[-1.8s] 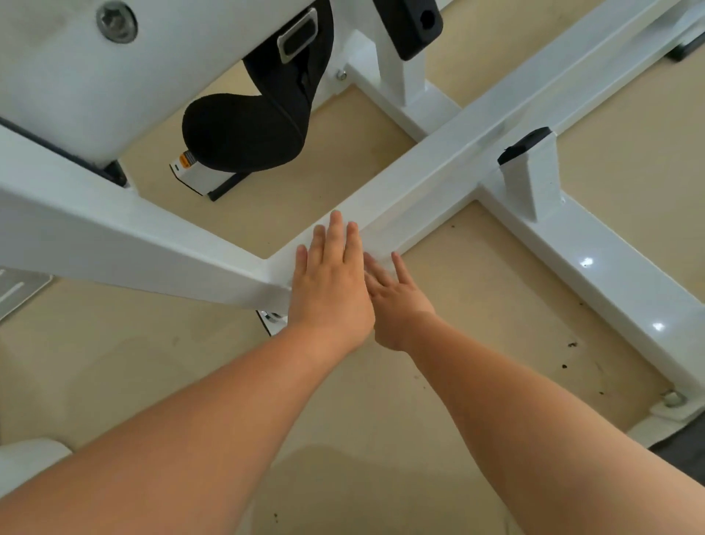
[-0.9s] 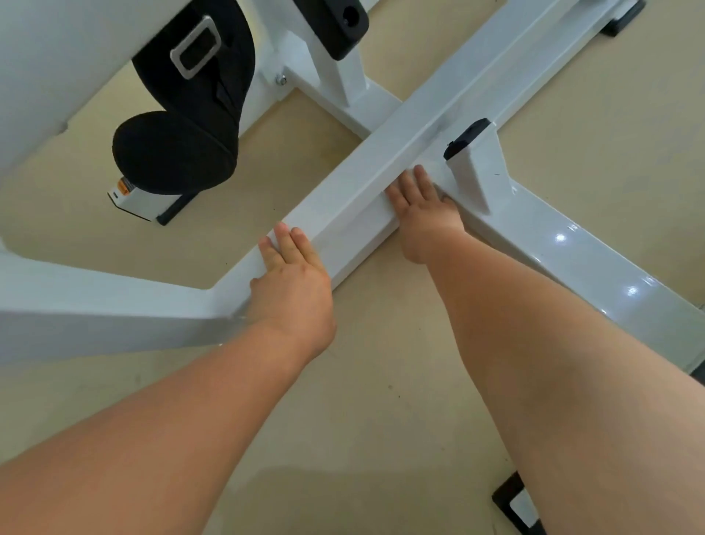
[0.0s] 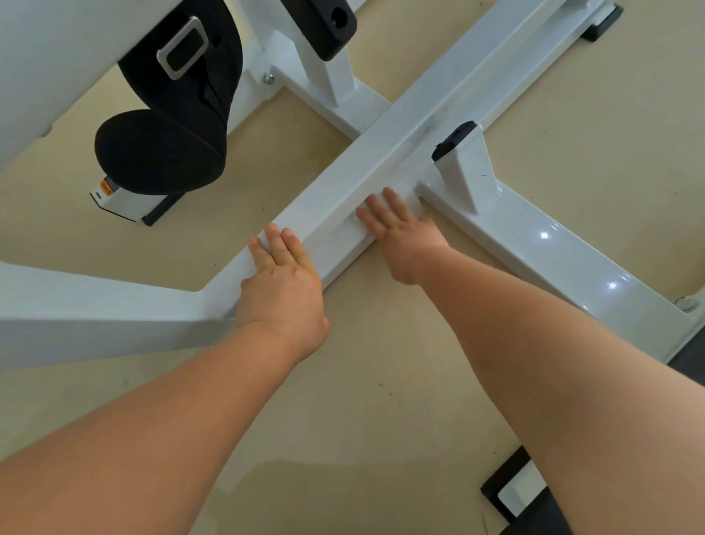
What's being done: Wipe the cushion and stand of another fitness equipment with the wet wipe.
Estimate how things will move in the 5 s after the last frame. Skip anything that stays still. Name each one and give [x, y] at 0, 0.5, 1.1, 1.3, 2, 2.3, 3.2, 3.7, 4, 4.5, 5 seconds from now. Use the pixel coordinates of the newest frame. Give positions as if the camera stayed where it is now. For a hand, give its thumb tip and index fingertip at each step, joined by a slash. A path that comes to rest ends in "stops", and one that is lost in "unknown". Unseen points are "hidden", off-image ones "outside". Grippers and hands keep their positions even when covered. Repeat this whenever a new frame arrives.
white wet wipe: [399, 202] [330, 285] [131, 432] outside outside outside outside outside outside outside outside
left hand: [315, 310]/[284, 228] [302, 293]/[288, 220] [17, 505]/[41, 440] outside outside outside outside outside outside outside outside
right hand: [404, 246]/[362, 204] [321, 315]/[295, 297] [135, 451]/[120, 423] outside outside outside outside outside outside outside outside

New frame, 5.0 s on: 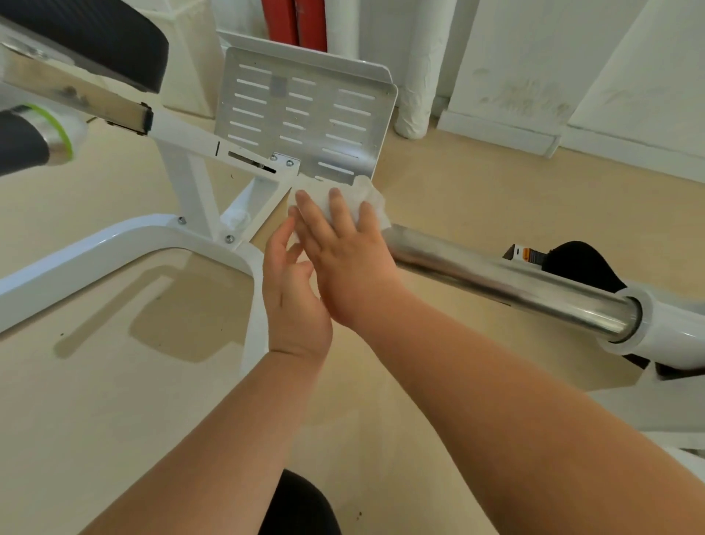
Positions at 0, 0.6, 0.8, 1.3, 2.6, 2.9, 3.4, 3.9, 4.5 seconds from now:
white wet wipe: [338, 205] [565, 276] [481, 247] [529, 263] [524, 265] [631, 315] hidden hidden hidden
left hand: [306, 261]/[302, 215] [384, 286]/[379, 225] [388, 284]/[377, 226] [402, 284]/[385, 225] [404, 281]/[387, 237] [621, 308]/[577, 244] unknown
right hand: [315, 273]/[292, 201] [481, 344]/[522, 260] [415, 317]/[445, 234] [432, 328]/[500, 242] [536, 308]/[489, 275] [704, 335]/[628, 288] unknown

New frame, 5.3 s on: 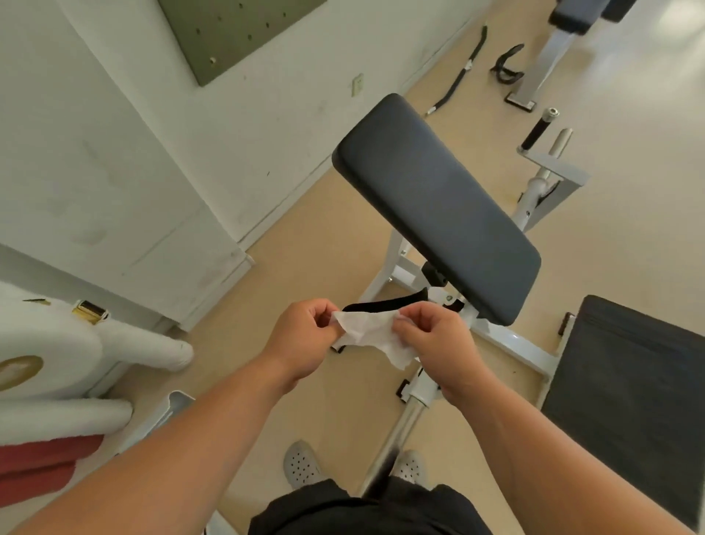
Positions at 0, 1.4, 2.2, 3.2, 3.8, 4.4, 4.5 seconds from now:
white wet wipe: [377, 333] [393, 318] [378, 283] [405, 311] [402, 326] [378, 283] [374, 292]
left hand: [345, 321]/[342, 332] [401, 308]/[403, 306] [381, 260]/[383, 259] [392, 311]/[400, 315] [383, 299]/[389, 303] [367, 268]/[384, 275] [366, 268]/[384, 277]
right hand: [397, 318]/[392, 320] [409, 308]/[416, 305] [388, 288]/[385, 285] [409, 310]/[413, 308] [404, 330]/[402, 329] [360, 290]/[377, 281] [353, 301]/[372, 289]

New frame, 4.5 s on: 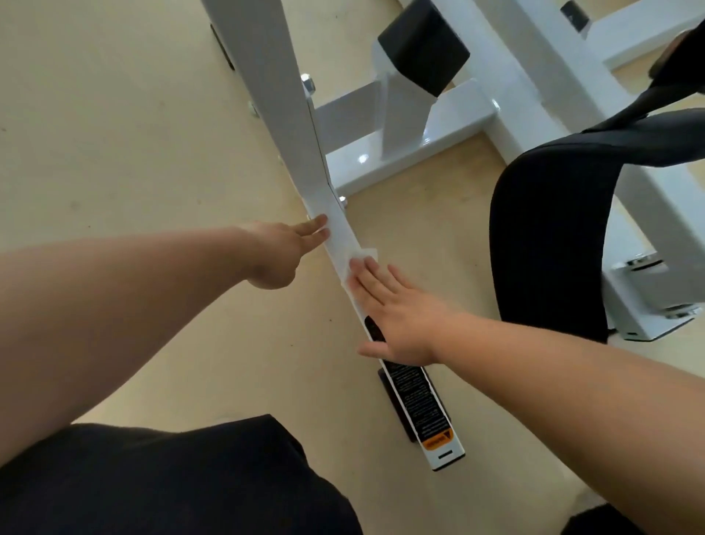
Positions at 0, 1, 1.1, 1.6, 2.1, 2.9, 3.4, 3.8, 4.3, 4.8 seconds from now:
white wet wipe: [361, 270] [359, 288] [341, 266] [362, 292] [369, 307] [402, 384] [387, 328] [355, 278] [374, 272] [370, 258]
left hand: [282, 258]/[331, 223] [272, 237]/[319, 210] [270, 240]/[315, 211] [279, 245]/[325, 213] [303, 268]/[345, 244] [327, 284]/[348, 257] [315, 269]/[344, 249] [316, 253]/[321, 245] [330, 256]/[362, 232] [318, 265]/[342, 240]
right hand: [358, 344]/[351, 273] [373, 357]/[353, 288] [352, 329]/[336, 263] [382, 366]/[356, 290] [388, 378]/[362, 305] [452, 460]/[403, 388] [379, 405]/[381, 324] [336, 338]/[349, 269] [337, 310]/[372, 257] [336, 315]/[365, 251]

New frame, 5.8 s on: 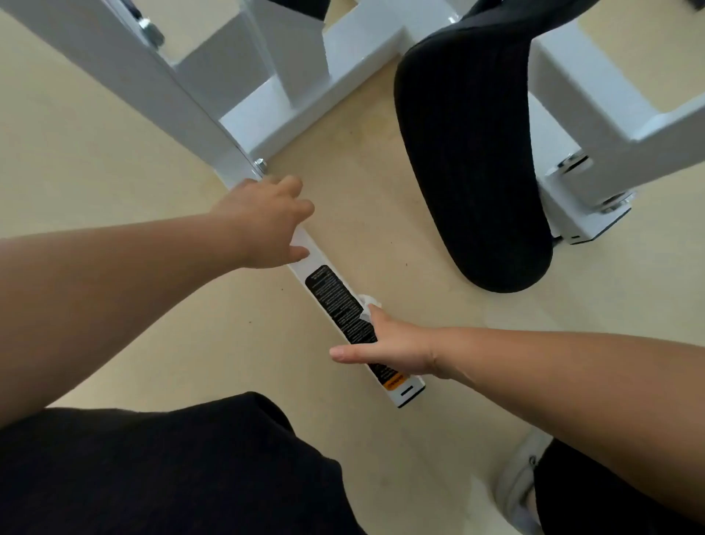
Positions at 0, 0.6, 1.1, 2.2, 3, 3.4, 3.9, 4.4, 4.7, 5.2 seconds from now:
white wet wipe: [369, 308] [267, 197] [234, 236] [243, 243] [221, 213] [333, 334] [320, 322] [273, 284] [279, 263] [143, 71]
left hand: [311, 250]/[305, 213] [219, 268]/[243, 213] [179, 232]/[199, 202] [185, 240]/[245, 205] [155, 223]/[215, 181] [165, 229]/[215, 177] [175, 242]/[219, 186] [190, 244]/[228, 190] [174, 247]/[219, 188] [9, 132]/[38, 48]
right hand: [331, 351]/[355, 303] [229, 261]/[266, 184] [282, 285]/[246, 238] [271, 284]/[254, 246] [246, 252]/[236, 213] [371, 378]/[353, 332] [354, 366]/[336, 324] [317, 333]/[280, 281] [307, 307]/[275, 264] [171, 91]/[133, 50]

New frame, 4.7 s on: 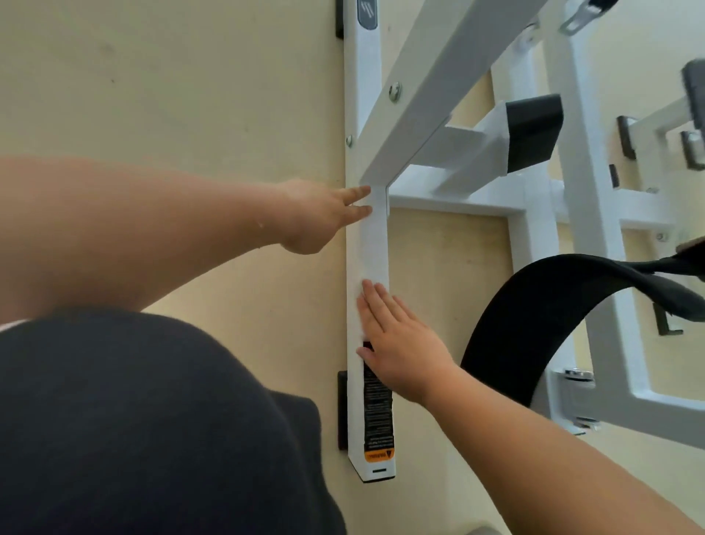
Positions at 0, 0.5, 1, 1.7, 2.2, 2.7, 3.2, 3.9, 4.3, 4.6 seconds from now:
white wet wipe: [366, 291] [490, 146] outside outside outside hidden outside outside [419, 126] [390, 182]
left hand: [309, 216]/[374, 206] [369, 87]/[425, 65] [475, 19]/outside outside outside outside outside outside [412, 9]/[474, 2] [424, 19]/[475, 2]
right hand: [359, 341]/[362, 289] [496, 171]/[495, 131] [485, 96]/outside [464, 26]/outside outside unknown

